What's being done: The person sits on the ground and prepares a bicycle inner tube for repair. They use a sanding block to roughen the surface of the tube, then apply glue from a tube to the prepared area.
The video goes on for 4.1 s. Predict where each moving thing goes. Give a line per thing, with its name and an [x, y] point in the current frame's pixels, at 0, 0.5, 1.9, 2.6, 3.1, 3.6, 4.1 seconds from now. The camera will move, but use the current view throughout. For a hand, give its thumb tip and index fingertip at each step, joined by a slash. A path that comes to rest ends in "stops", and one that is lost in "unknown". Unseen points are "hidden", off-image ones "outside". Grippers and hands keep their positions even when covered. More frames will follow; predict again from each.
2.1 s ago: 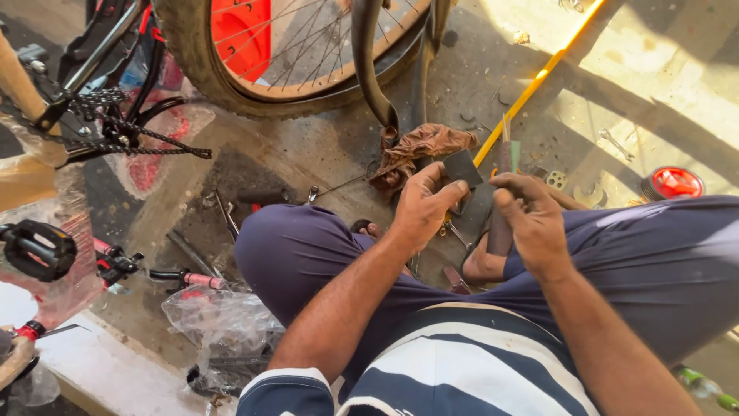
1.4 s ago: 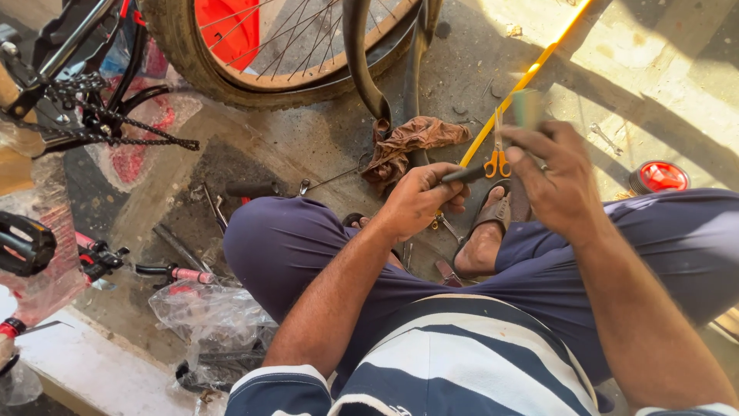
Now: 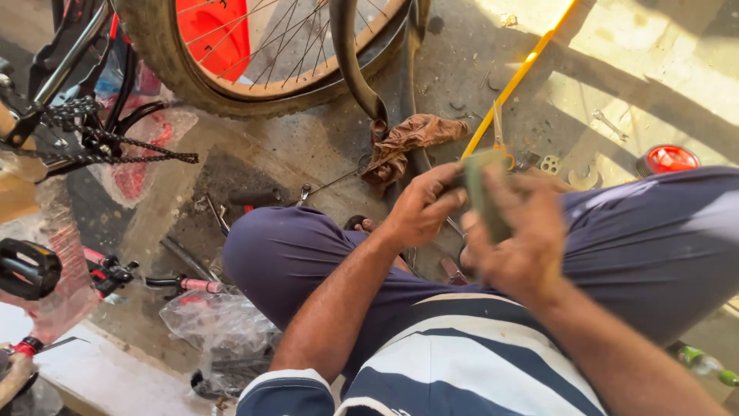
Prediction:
black rubber patch: hidden hidden [434, 167] [452, 152] [464, 169] [471, 182] [473, 180]
green sanding block: [487, 196] [481, 174] [589, 172] [584, 176] [502, 185] [494, 183] [519, 110]
left hand: [463, 197]/[482, 165] [462, 202]/[484, 173] [440, 174]/[433, 140] [454, 169]/[457, 135] [463, 179]/[464, 169] [464, 196]/[469, 183] [466, 201]/[465, 195]
right hand: [480, 190]/[502, 140] [473, 170]/[493, 122] [595, 173]/[630, 117] [591, 179]/[618, 118] [497, 180]/[490, 167] [483, 172]/[478, 161] [499, 127]/[518, 86]

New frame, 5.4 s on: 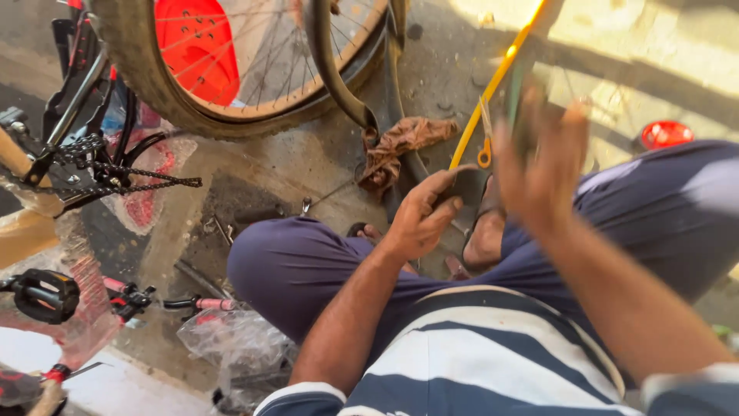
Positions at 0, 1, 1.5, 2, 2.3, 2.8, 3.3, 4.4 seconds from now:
green sanding block: [523, 129] [472, 148] [501, 100] [513, 115] [518, 100] [518, 134] [474, 203] [499, 160]
right hand: [495, 131]/[519, 93] [461, 161]/[473, 118] [484, 122]/[501, 84] [487, 141]/[505, 118] [498, 112]/[517, 105] [499, 155]/[512, 135] [474, 198]/[488, 164] [483, 188]/[493, 144]

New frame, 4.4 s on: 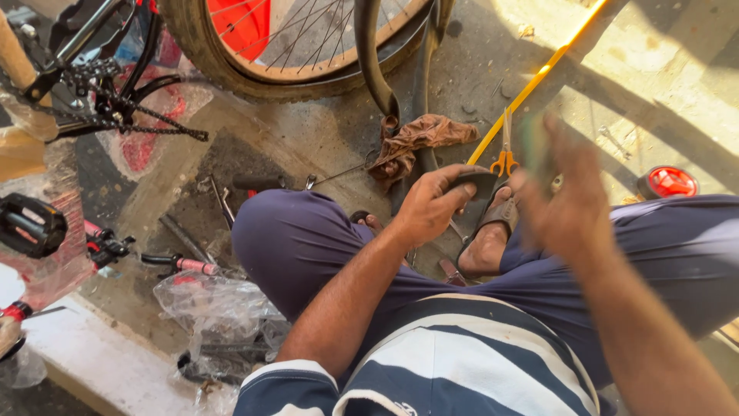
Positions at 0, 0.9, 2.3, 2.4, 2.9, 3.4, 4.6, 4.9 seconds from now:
green sanding block: [532, 156] [487, 196] [560, 99] [546, 132] [528, 146] [525, 155] [534, 174] [568, 96]
right hand: [510, 182]/[528, 139] [481, 193]/[509, 142] [530, 113]/[569, 73] [528, 132]/[556, 94] [506, 156]/[525, 111] [504, 153]/[535, 108] [516, 189]/[534, 146] [531, 118]/[576, 84]

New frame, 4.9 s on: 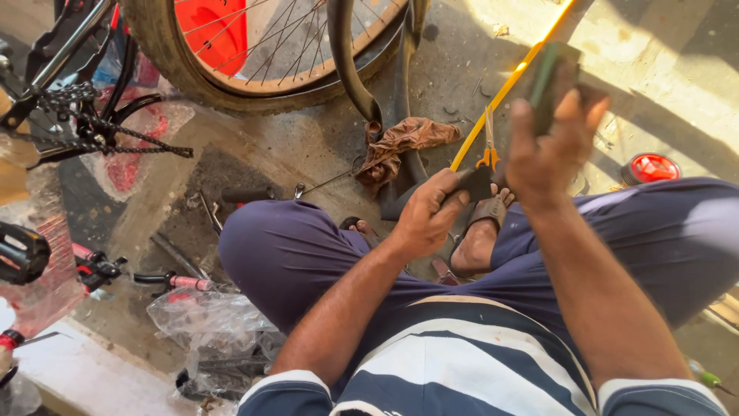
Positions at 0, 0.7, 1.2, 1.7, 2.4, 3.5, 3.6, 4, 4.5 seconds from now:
black rubber patch: [473, 183] [469, 194] [468, 189] [454, 182] [458, 193] [466, 180] [465, 179] [461, 177] [455, 174]
green sanding block: [547, 95] [505, 137] [558, 101] [495, 170] [491, 158] [511, 172] [480, 182] [493, 183] [489, 177]
left hand: [464, 198]/[476, 187] [464, 213]/[480, 194] [462, 200]/[475, 184] [460, 184]/[464, 177] [464, 200]/[473, 190] [456, 201]/[479, 172] [457, 204]/[479, 181] [457, 208]/[481, 183] [451, 185]/[458, 177]
right hand: [512, 118]/[553, 82] [495, 141]/[521, 105] [518, 128]/[529, 103] [476, 181]/[480, 166] [476, 165]/[489, 123] [485, 187]/[497, 144] [470, 183]/[481, 139] [480, 180]/[498, 139] [476, 181]/[477, 171]

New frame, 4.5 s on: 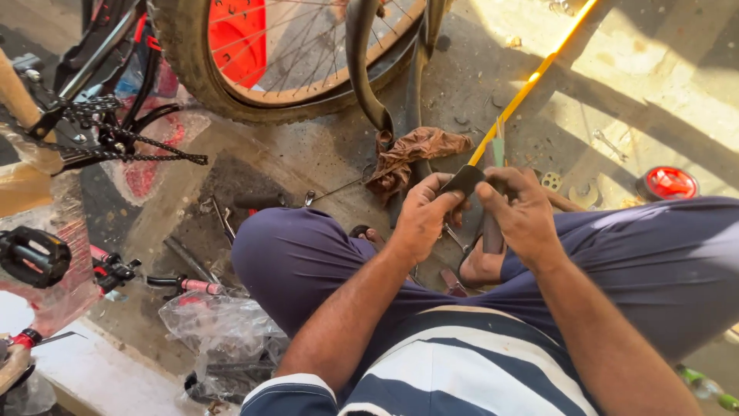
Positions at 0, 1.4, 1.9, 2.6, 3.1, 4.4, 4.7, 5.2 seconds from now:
black rubber patch: [463, 181] hidden [459, 178] [458, 183] [399, 148] hidden [473, 172] [474, 147]
green sanding block: [497, 185] [486, 206] [493, 187] [488, 192] [481, 139] [489, 167] [483, 168] [472, 140]
left hand: [459, 193]/[466, 184] [467, 212]/[481, 196] [463, 184]/[471, 178] [464, 198]/[469, 196] [406, 165]/[413, 161] [414, 147]/[410, 128] [430, 148]/[425, 150] [429, 149]/[422, 149]
right hand: [484, 188]/[484, 179] [485, 189]/[505, 148] [489, 173]/[499, 137] [487, 183]/[513, 147] [472, 149]/[487, 123] [499, 127]/[502, 130] [482, 172]/[488, 169] [476, 147]/[479, 147]

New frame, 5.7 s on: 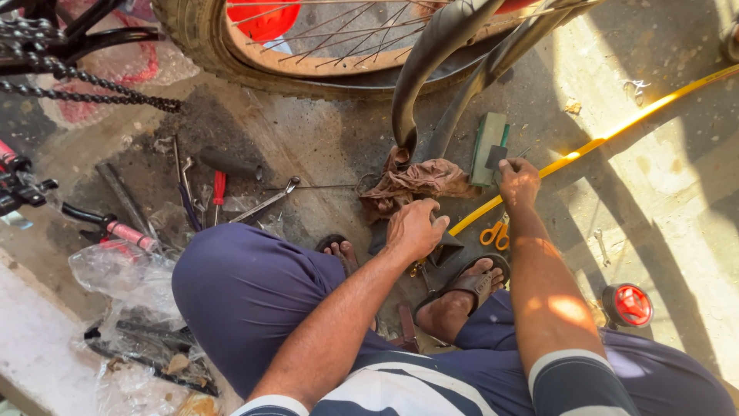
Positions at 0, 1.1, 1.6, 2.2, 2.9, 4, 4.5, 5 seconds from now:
green sanding block: [490, 148] [500, 159] stops
brown rag: [418, 184] [338, 133] [315, 147] stops
black bicycle inner tube: [404, 136] [406, 209] [397, 215] [416, 279] [392, 305] [408, 326] [394, 316] [367, 273]
left hand: [446, 219]/[435, 206] [360, 155]/[309, 141] [383, 150]/[358, 132] [383, 225]/[375, 191] [326, 342]/[397, 296] outside/[434, 338] [360, 372]/[419, 330] [366, 330]/[366, 241]
right hand: [502, 163]/[505, 164] [407, 206]/[410, 188] [393, 273]/[396, 247] [458, 325]/[451, 268] [465, 404]/[446, 327] [445, 299]/[442, 246] [398, 295]/[396, 247] [416, 194]/[419, 187]

